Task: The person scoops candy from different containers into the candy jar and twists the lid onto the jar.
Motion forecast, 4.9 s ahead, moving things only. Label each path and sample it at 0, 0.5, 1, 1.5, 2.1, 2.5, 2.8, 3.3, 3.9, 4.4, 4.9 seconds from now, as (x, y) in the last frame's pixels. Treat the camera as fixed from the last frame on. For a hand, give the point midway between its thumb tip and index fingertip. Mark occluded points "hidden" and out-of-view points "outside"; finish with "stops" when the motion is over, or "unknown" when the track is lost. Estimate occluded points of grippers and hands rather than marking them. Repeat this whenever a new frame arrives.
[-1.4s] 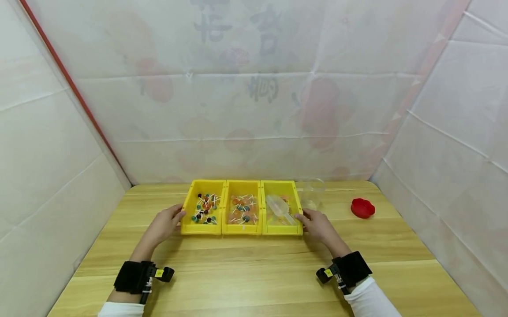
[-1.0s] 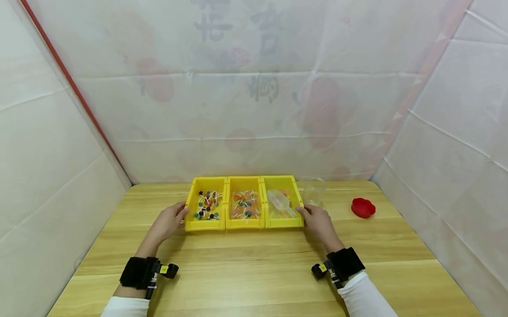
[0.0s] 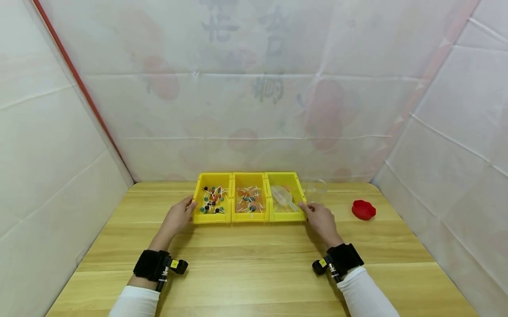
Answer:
clear plastic jar: (315, 194) (315, 194) (315, 196) (319, 202) (318, 214) (298, 224) (280, 231) (255, 242) (249, 248) (242, 256) (239, 266)
left hand: (195, 200) (197, 198) (208, 199) (222, 209) (235, 223) (247, 231) (253, 237) (258, 244) (254, 248) (246, 257) (243, 267)
right hand: (307, 209) (327, 194) (322, 189) (327, 196) (323, 212) (303, 221) (284, 229) (257, 240) (251, 246) (267, 234) (284, 216)

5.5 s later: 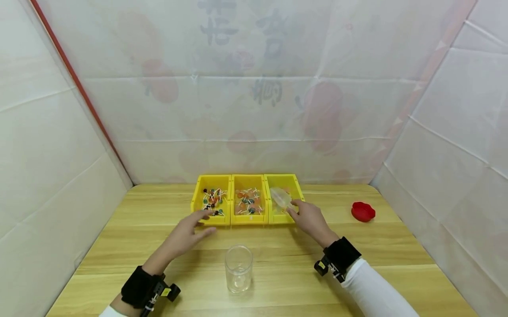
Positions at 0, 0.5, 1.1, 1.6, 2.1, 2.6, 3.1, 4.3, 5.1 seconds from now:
left hand: (217, 222) (196, 202) stops
right hand: (293, 209) (299, 203) (307, 200) (307, 200) (307, 199) (293, 209) (296, 213) (300, 211) (302, 202)

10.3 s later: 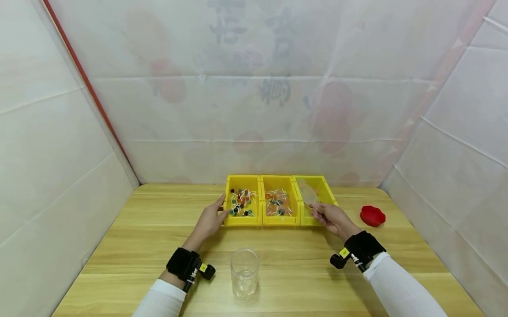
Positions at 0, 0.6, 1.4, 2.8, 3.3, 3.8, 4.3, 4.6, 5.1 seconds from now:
translucent plastic scoop: (309, 195) (309, 194) (312, 193) (305, 198) (295, 204) (286, 214) (276, 234) (272, 243) (272, 252)
scoopful of pale gummy candies: (309, 195) (309, 194) (312, 195) (306, 201) (295, 206) (285, 216) (273, 237) (269, 246) (266, 256)
left hand: (229, 203) (229, 203) (229, 203) (234, 234) (245, 266) (251, 267) stops
right hand: (319, 206) (322, 206) (324, 207) (327, 213) (321, 218) (314, 228) (308, 243) (305, 250) (304, 256)

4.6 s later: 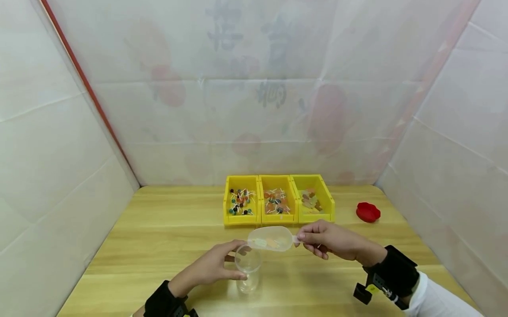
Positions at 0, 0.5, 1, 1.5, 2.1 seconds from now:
translucent plastic scoop: (272, 239) (272, 247) (273, 249) (275, 250) (283, 238)
scoopful of pale gummy candies: (269, 242) (267, 252) (267, 254) (250, 283) (250, 283)

